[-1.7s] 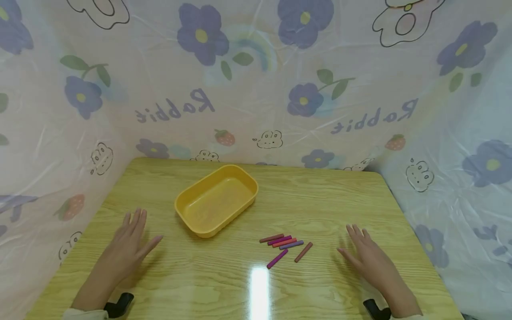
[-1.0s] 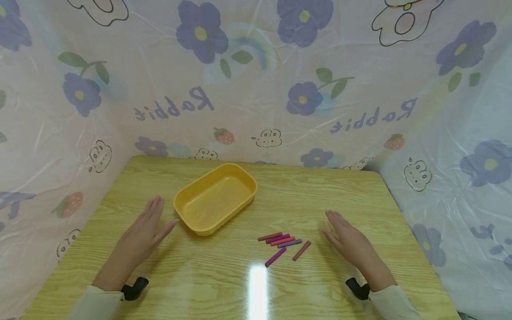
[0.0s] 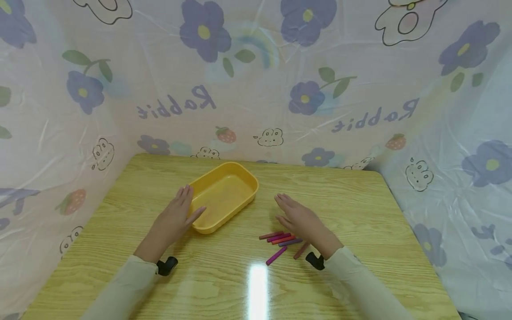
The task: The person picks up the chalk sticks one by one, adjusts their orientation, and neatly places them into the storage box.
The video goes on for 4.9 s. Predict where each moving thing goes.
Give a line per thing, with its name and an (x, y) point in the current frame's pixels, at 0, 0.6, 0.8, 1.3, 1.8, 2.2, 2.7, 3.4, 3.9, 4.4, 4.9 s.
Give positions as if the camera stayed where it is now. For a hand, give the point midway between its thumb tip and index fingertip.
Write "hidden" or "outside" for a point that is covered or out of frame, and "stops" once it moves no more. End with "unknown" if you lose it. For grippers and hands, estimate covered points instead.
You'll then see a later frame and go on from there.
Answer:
yellow plastic storage box: (218, 197) (218, 197) (218, 197) (218, 196) (218, 198) (219, 200) (220, 204) (218, 208) (216, 211) (213, 213) (214, 216)
right hand: (278, 209) (254, 204) (252, 204) (252, 203) (252, 206) (253, 213) (251, 223) (246, 237) (240, 245) (236, 253) unknown

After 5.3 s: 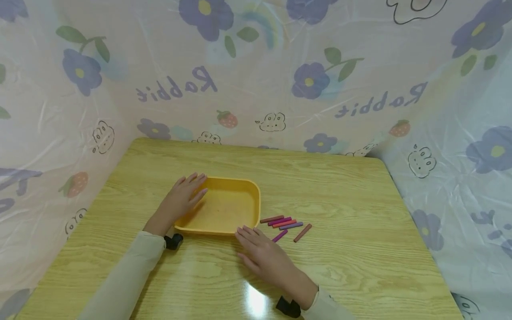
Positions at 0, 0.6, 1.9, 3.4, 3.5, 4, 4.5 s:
left hand: (207, 186) (207, 188) (185, 213) unknown
right hand: (238, 247) (240, 247) (296, 219) (302, 240) (302, 240) (305, 239) (306, 242)

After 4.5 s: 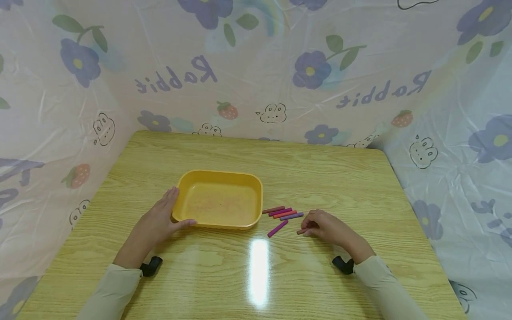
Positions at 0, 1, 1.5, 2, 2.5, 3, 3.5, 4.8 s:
reddish-brown chalk stick: (306, 229) (305, 212) (306, 209) (302, 206) (301, 204) (294, 197) (275, 188) (222, 183)
right hand: (306, 233) (307, 215) (309, 206) (302, 204) (302, 201) (294, 193) (275, 185) (219, 179)

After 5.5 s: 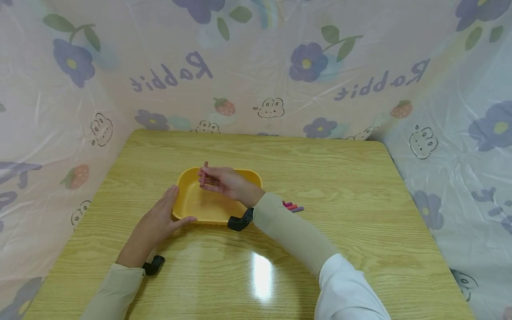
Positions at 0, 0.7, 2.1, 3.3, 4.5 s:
reddish-brown chalk stick: (204, 175) (201, 185) (203, 196) (202, 195) (194, 197)
right hand: (202, 170) (199, 183) (201, 195) (200, 196) (201, 186)

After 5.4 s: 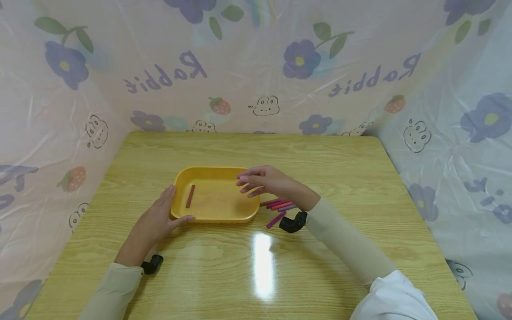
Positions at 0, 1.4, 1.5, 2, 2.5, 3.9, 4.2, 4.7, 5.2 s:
magenta chalk stick: (276, 220) (276, 220) (276, 220) (276, 219) (278, 221) (285, 207) (285, 203) (283, 205) (284, 199)
right hand: (241, 179) (278, 221) (277, 222) (274, 228) (277, 229) (282, 206) (283, 200) (281, 203) (284, 198)

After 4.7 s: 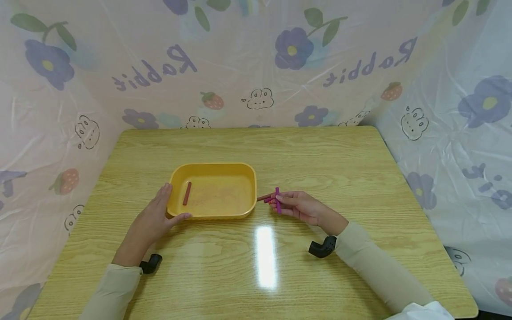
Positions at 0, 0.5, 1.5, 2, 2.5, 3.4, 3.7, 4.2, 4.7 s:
magenta chalk stick: (278, 200) (278, 195) (265, 185) (242, 183) (221, 181) (207, 185) (208, 190) stops
right hand: (278, 198) (279, 193) (264, 182) (241, 181) (219, 180) (205, 184) (206, 187) stops

